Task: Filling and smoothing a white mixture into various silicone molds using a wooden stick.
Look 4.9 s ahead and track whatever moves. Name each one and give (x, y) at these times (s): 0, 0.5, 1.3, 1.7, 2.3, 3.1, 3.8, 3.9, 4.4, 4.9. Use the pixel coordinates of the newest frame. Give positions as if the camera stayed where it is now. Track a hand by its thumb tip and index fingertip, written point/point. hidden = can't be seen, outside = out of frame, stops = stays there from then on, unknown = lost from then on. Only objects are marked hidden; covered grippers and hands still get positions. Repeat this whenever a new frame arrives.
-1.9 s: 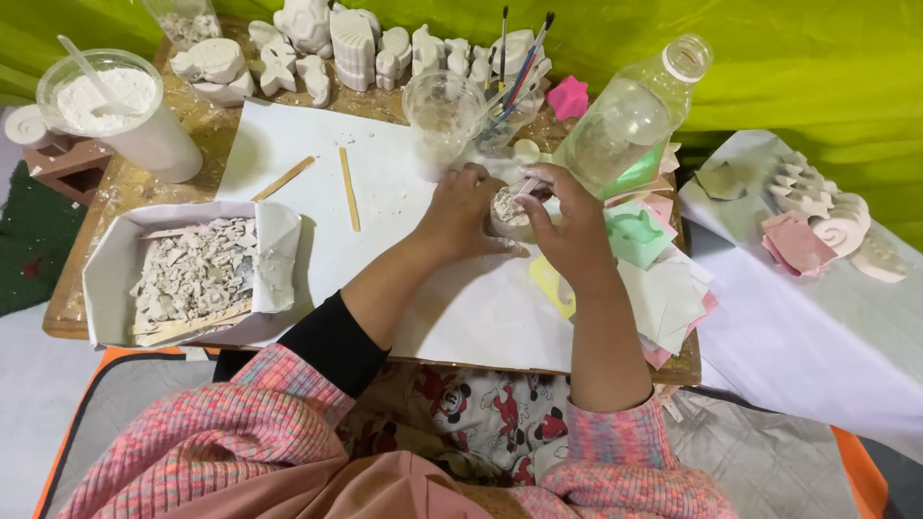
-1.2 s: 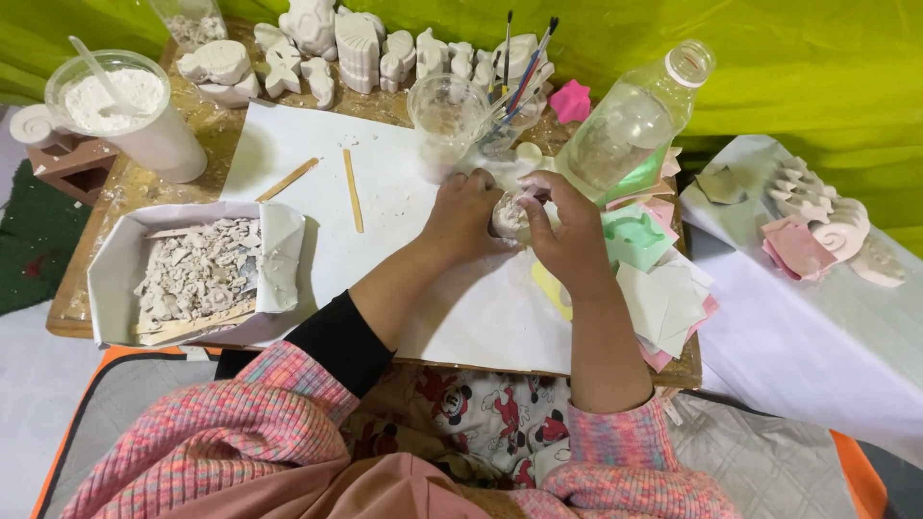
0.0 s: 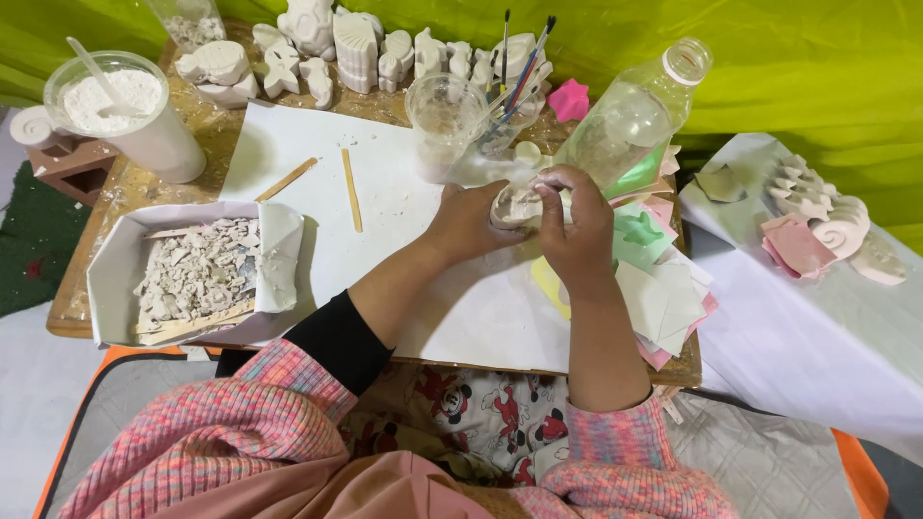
left hand: (528, 238)/(512, 206) (527, 244)/(516, 210) (523, 236)/(518, 203) (526, 221)/(514, 192) (526, 214)/(512, 190) (526, 215)/(510, 194) (530, 227)/(511, 201) (528, 225)/(509, 198) (533, 236)/(515, 210) (528, 228)/(511, 200)
right hand: (543, 184)/(544, 177) (529, 189)/(535, 187) (531, 187)/(537, 185) (544, 186)/(549, 181) (550, 183)/(555, 177) (538, 189)/(544, 184) (545, 186)/(552, 180) (555, 186)/(565, 178) (545, 184)/(553, 176) (551, 187)/(560, 178)

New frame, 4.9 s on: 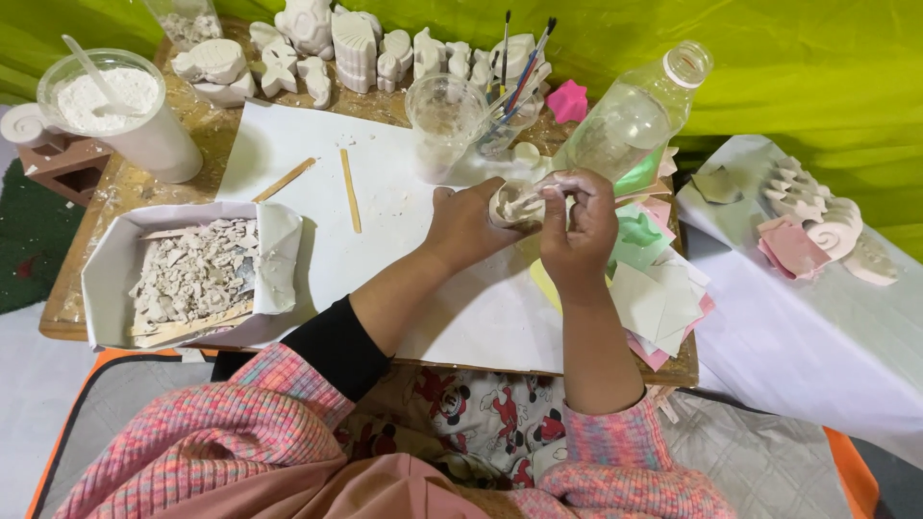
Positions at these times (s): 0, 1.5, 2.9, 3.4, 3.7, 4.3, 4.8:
right hand: (552, 189)/(561, 180) (546, 185)/(553, 185) (554, 185)/(556, 183) (560, 187)/(564, 186) (538, 192)/(546, 191) (540, 191)/(549, 190) (549, 186)/(552, 183)

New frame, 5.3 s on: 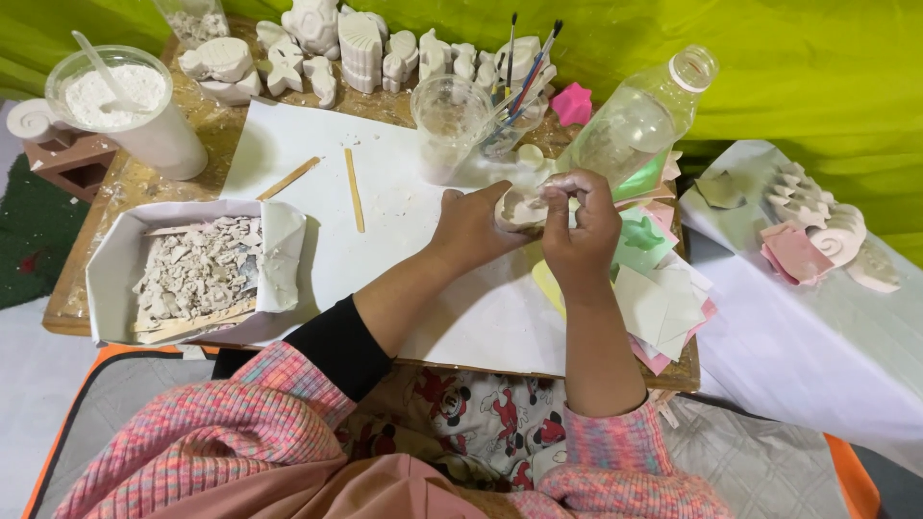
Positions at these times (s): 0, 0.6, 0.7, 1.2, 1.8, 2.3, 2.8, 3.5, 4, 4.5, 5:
right hand: (555, 187)/(560, 186) (557, 187)/(560, 185) (559, 184)/(564, 184) (560, 197)/(569, 194) (581, 185)/(593, 183) (581, 177)/(592, 174) (540, 187)/(550, 185) (554, 188)/(564, 188) (559, 187)/(567, 185) (550, 192)/(559, 191) (543, 199)/(552, 198)

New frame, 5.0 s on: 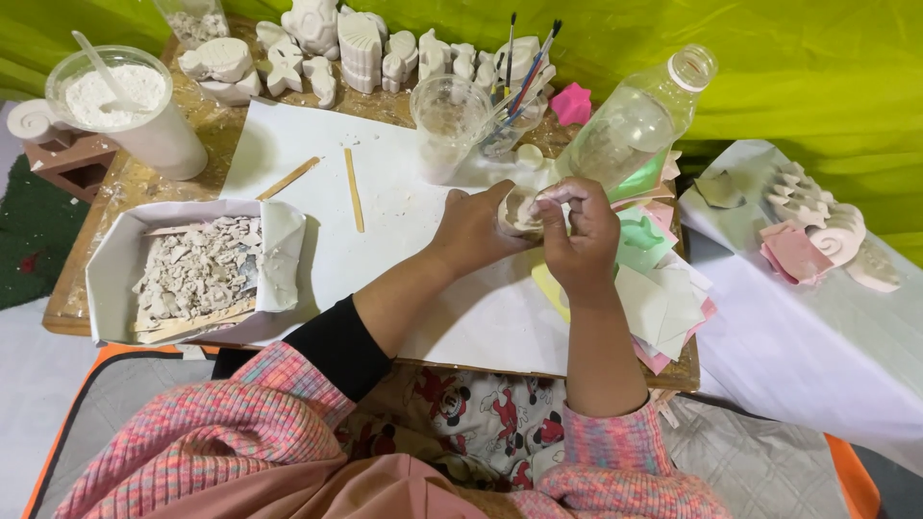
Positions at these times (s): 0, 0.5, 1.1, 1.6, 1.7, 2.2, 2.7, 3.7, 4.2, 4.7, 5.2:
plaster-coated wooden stick: (538, 203) (530, 207) (540, 202) (556, 192) (554, 194) (572, 193) (548, 203) (535, 205) (535, 199) stops
right hand: (543, 198)/(552, 198) (542, 201)/(553, 200) (549, 198)/(559, 198) (557, 188)/(567, 188) (561, 185)/(571, 185) (623, 182)/(632, 185) (561, 200)/(574, 201) (537, 209)/(552, 193) (535, 199)/(543, 194) (526, 202)/(534, 200) (536, 191)/(541, 192)

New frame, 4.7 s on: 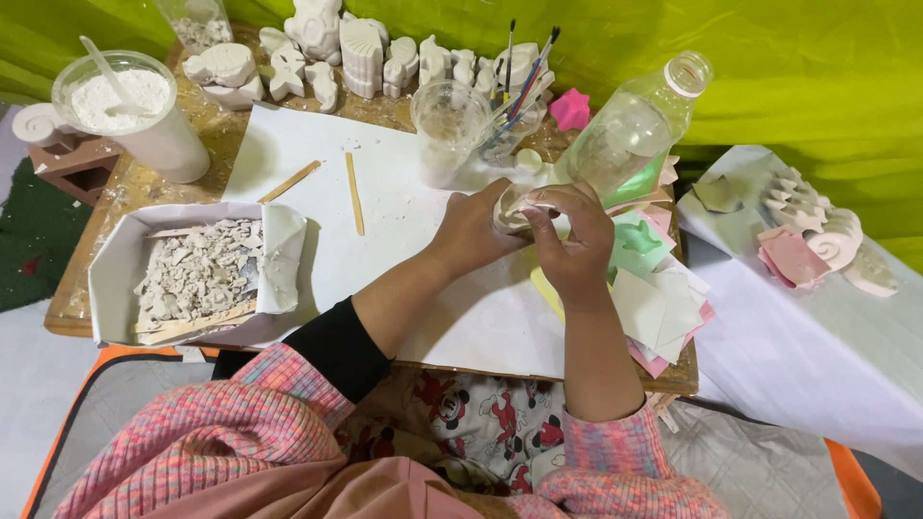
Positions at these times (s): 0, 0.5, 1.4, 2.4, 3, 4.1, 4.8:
plaster-coated wooden stick: (528, 203) (533, 201) (529, 202) (537, 201) (543, 199) (554, 199) (540, 203)
left hand: (529, 242)/(518, 203) (540, 250)/(523, 215) (537, 243)/(521, 206) (541, 238)/(522, 206) (543, 240)/(523, 201) (548, 242)/(525, 201) (547, 251)/(527, 206)
right hand: (524, 205)/(532, 203) (534, 194)/(539, 196) (530, 200)/(538, 196) (540, 195)/(553, 196) (545, 202)/(554, 202) (558, 197)/(569, 194) (540, 200)/(547, 202)

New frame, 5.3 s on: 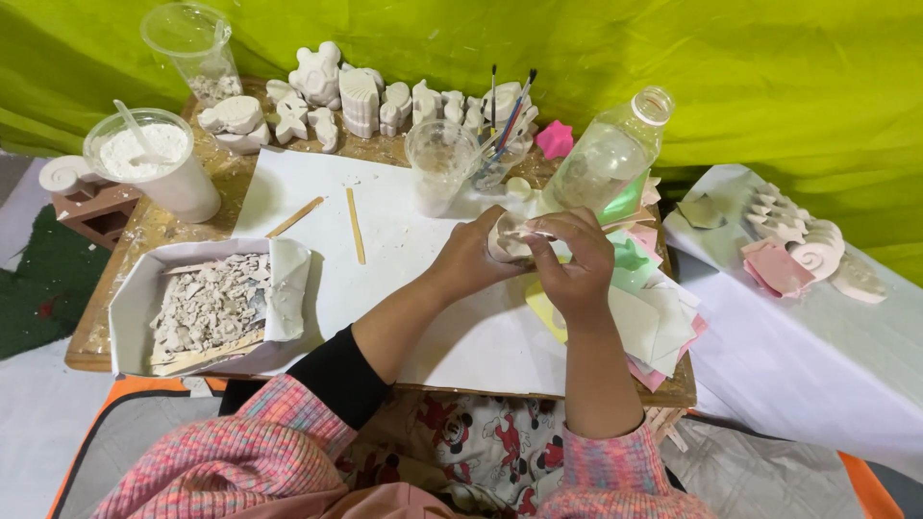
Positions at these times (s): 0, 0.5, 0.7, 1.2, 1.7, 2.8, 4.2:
plaster-coated wooden stick: (522, 232) (521, 242) (533, 233) (535, 230) (534, 229) (546, 236) (540, 228)

